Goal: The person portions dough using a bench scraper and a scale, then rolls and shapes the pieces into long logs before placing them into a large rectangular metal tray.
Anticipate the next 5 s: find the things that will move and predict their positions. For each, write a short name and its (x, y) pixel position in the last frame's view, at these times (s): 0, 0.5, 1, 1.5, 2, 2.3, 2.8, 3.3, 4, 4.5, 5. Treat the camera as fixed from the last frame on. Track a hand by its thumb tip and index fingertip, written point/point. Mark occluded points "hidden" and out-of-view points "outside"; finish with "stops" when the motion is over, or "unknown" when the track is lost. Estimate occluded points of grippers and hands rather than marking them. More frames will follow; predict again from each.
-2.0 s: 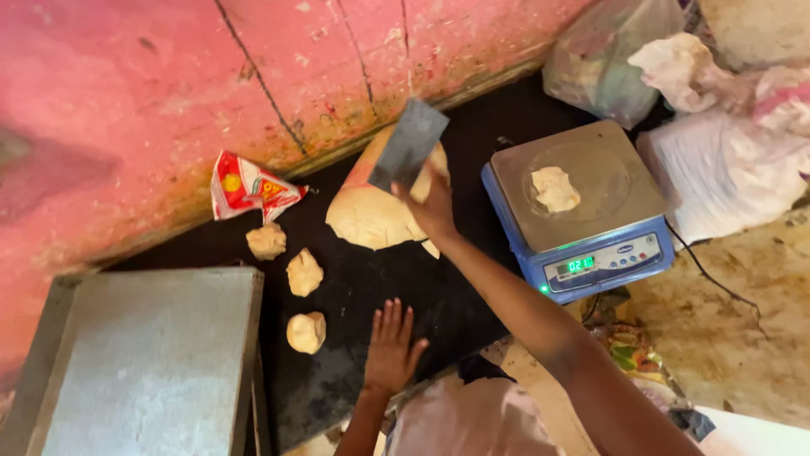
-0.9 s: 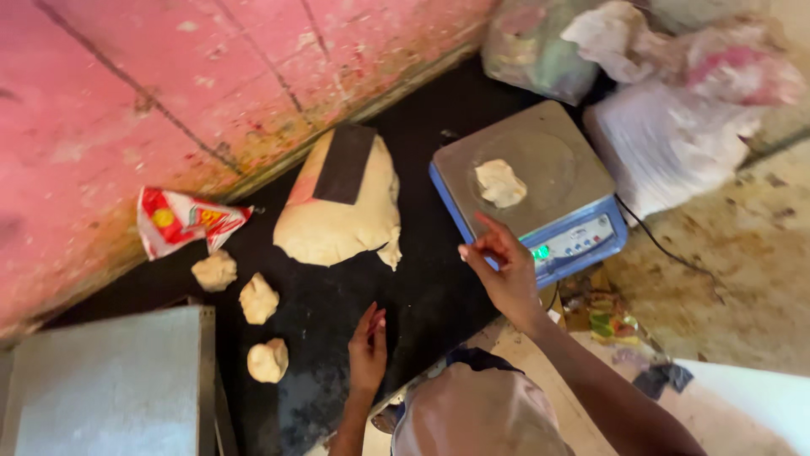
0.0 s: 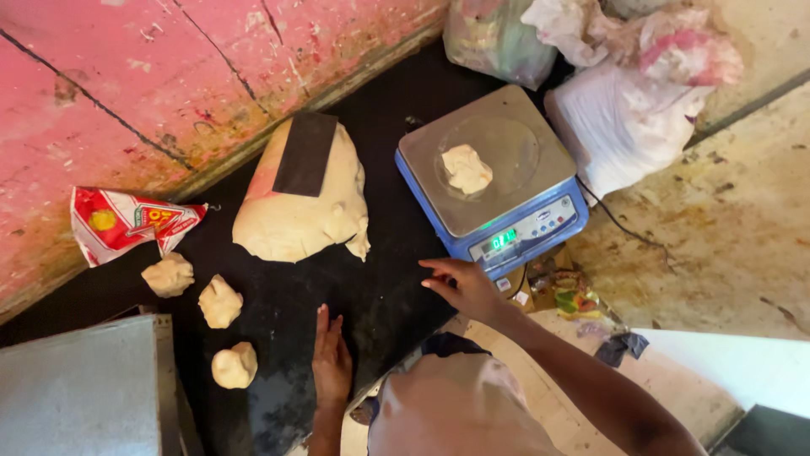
dark rectangular bench scraper: (305, 155) (305, 155) (305, 155) (305, 155) (305, 155) (304, 155) (286, 153) (268, 223) (219, 231) (279, 199) (279, 199)
lumpy dough portion: (466, 170) (471, 164) (362, 260) (284, 316) (274, 339) (265, 347) stops
round dough portion: (234, 365) (234, 365) (234, 365) (234, 365) (218, 382) (210, 398) (215, 387) stops
lumpy dough portion: hidden hidden hidden hidden hidden hidden hidden (248, 253) (249, 293) (275, 300) (469, 174)
left hand: (339, 336)/(339, 316) (307, 349)/(306, 342) (289, 327)/(285, 301) (202, 388)/(181, 361) (223, 386)/(192, 380) (226, 387)/(198, 370) (234, 232)/(217, 217) (237, 252)/(228, 251) (262, 300)/(249, 306) (273, 320)/(258, 308) (302, 293)/(291, 274)
right hand: (427, 285)/(425, 264) (465, 148)/(483, 126) (357, 262)/(356, 226) (259, 345)/(251, 303) (258, 369)/(232, 342) (253, 229)/(260, 192) (234, 149)/(241, 123) (217, 207)/(214, 189) (213, 243)/(213, 216) (277, 250)/(280, 202) (501, 148)/(512, 120)

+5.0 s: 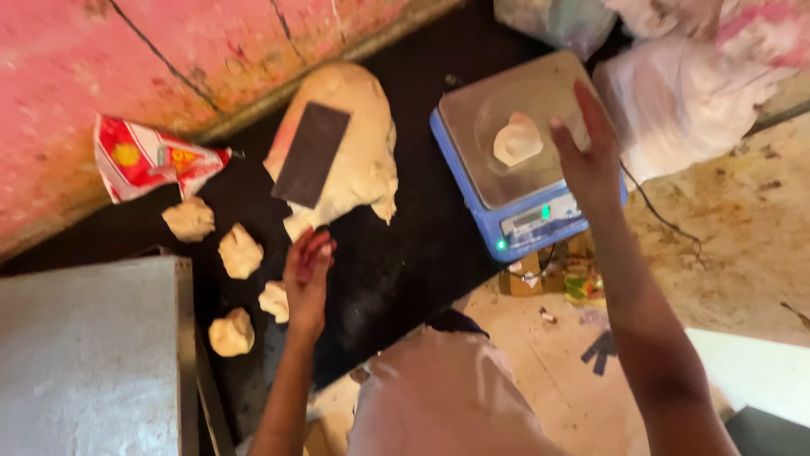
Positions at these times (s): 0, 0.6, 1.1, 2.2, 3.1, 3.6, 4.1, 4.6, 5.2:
lumpy dough portion: (518, 139) (518, 139) (518, 139) (528, 140) (523, 130) (523, 130) (491, 124) (506, 129) (512, 125)
left hand: (324, 253)/(313, 233) (371, 247)/(379, 209) (383, 265)/(379, 233) (489, 184)/(503, 141) (361, 239)/(359, 229) (394, 235)/(381, 210) (324, 280)/(321, 267) (462, 199)/(472, 149) (432, 224)/(439, 218)
right hand: (553, 125)/(569, 96) (380, 238)/(375, 226) (493, 234)/(485, 198) (507, 181)/(509, 172) (429, 278)/(425, 246) (410, 217)/(414, 192) (479, 164)/(493, 132) (498, 161)/(496, 152) (442, 229)/(460, 188)

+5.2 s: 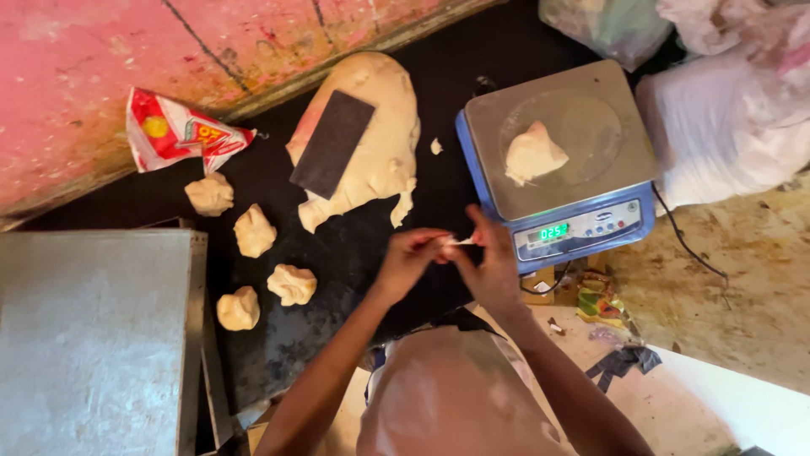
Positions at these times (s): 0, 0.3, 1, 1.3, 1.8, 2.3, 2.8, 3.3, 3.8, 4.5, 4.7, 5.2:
dark rectangular bench scraper: (332, 143) (332, 143) (332, 143) (332, 143) (314, 165) (343, 143) (290, 194) (289, 205) (301, 163) (351, 148) stops
lumpy dough portion: (534, 153) (534, 153) (423, 208) (283, 253) (244, 176) stops
lumpy dough portion: hidden hidden hidden hidden hidden hidden (288, 227) (291, 258) (285, 284) (531, 172) stops
left hand: (441, 241)/(449, 235) (391, 228)/(390, 219) (383, 275)/(331, 232) (264, 271)/(242, 244) (267, 242)/(266, 232) (319, 216)/(257, 225) (303, 226)/(255, 228) (307, 269)/(291, 257) (290, 279)/(298, 258) (369, 238)/(366, 217) (363, 211)/(352, 197) (413, 270)/(407, 248)
right hand: (448, 249)/(473, 210) (456, 260)/(460, 237) (432, 224)/(424, 192) (342, 264)/(338, 225) (313, 168)/(333, 128) (315, 132)/(323, 118) (275, 203)/(270, 193) (266, 203)/(278, 189) (310, 192)/(308, 132) (415, 252)/(422, 231) (392, 232)/(389, 221) (450, 287)/(441, 271)

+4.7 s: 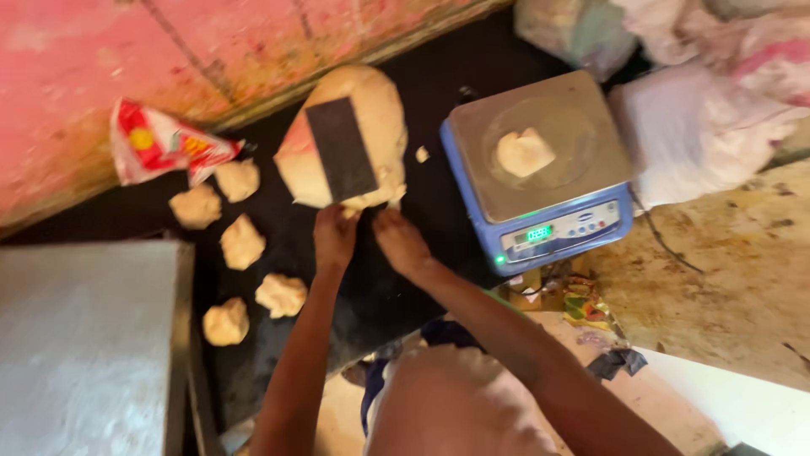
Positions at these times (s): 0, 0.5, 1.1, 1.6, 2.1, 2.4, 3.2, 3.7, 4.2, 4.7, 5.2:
lumpy dough portion: (524, 153) (524, 153) (524, 153) (526, 143) (513, 154) (513, 154) (513, 154) (513, 154) (505, 157) (403, 242) (331, 305)
left hand: (352, 215)/(340, 202) (405, 269)/(398, 248) (371, 264)/(364, 250) (507, 174)/(537, 141) (433, 263)/(439, 246) (412, 293)/(397, 250) (376, 234)/(371, 224) (362, 191)/(342, 203) (351, 263)/(348, 249) (372, 322)/(317, 281) (292, 339)/(290, 323)
right hand: (382, 234)/(378, 223) (443, 283)/(433, 268) (473, 211)/(465, 197) (534, 167)/(540, 158) (433, 266)/(453, 216) (413, 292)/(405, 279) (613, 167)/(620, 138) (603, 145)/(599, 131) (533, 186)/(499, 157) (391, 259)/(372, 220) (290, 361)/(264, 315)

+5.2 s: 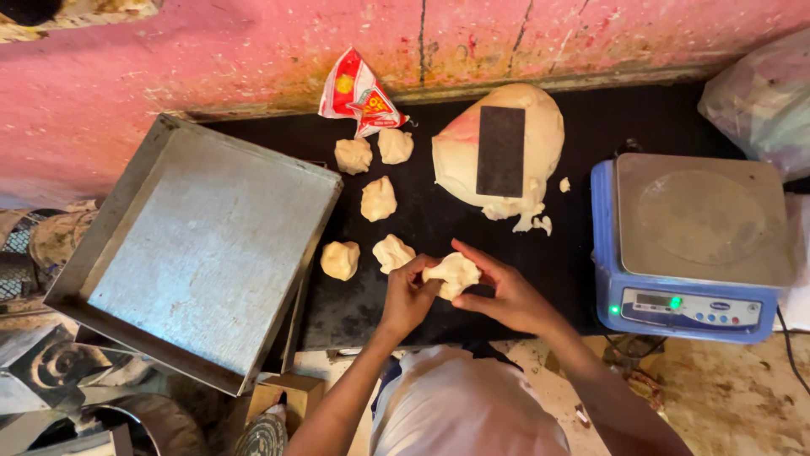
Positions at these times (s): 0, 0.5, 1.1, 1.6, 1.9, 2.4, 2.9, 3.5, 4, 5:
dark rectangular bench scraper: (501, 151) (501, 151) (534, 131) (490, 209) (512, 198) (545, 228) (538, 169) stops
lumpy dough portion: (453, 274) (427, 209) stops
lumpy dough portion: hidden hidden hidden (505, 237) (506, 240) (487, 265) (528, 238) (675, 200) (716, 207) (716, 207)
left hand: (441, 281)/(445, 268) (372, 225)/(362, 206) (525, 195)/(513, 202) (511, 234)/(503, 229) (519, 252)/(512, 245) (492, 267)/(486, 252) (562, 268)/(536, 202) (719, 215)/(735, 197) (656, 196)/(649, 149) (597, 266)/(599, 262)
right hand: (458, 296)/(451, 248) (453, 230)/(438, 219) (551, 131)/(555, 112) (488, 205)/(482, 198) (489, 188)/(495, 180) (539, 211)/(550, 176) (548, 239)/(547, 224) (678, 438)/(673, 431) outside (610, 274)/(613, 267)

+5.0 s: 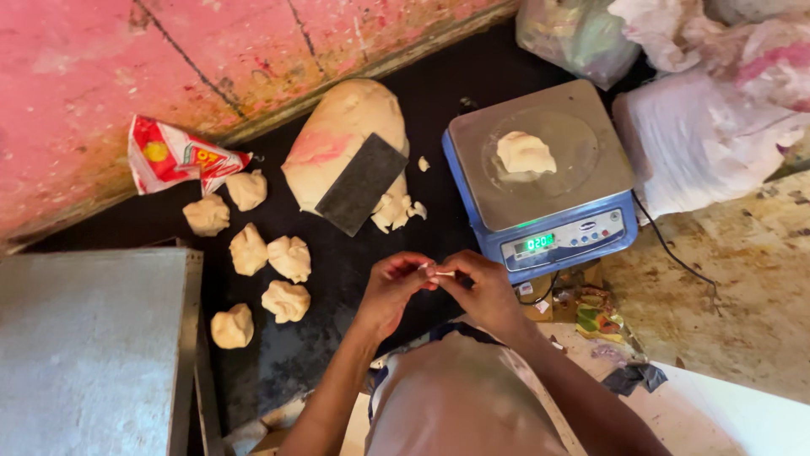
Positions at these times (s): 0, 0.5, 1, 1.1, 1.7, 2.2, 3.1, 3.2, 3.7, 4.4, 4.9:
lumpy dough portion: (524, 155) (524, 155) (524, 155) (524, 155) (513, 152) (523, 154) (523, 154) (523, 154) (528, 155) (504, 156) (356, 265)
left hand: (428, 268)/(431, 262) (326, 190)/(314, 174) (334, 220)/(330, 205) (332, 238)/(328, 225) (322, 283)/(326, 269) (387, 262)/(389, 255) (401, 230)/(394, 206) (399, 229)/(391, 223) (378, 291)/(379, 283) (367, 299)/(369, 292) (346, 276)/(335, 239)
right hand: (435, 276)/(436, 267) (597, 162)/(609, 138) (571, 190)/(562, 147) (562, 198)/(546, 149) (510, 180)/(488, 144) (406, 293)/(411, 285) (562, 151)/(564, 143) (558, 162)/(559, 138) (541, 179)/(538, 148) (512, 174)/(503, 143) (353, 278)/(333, 254)

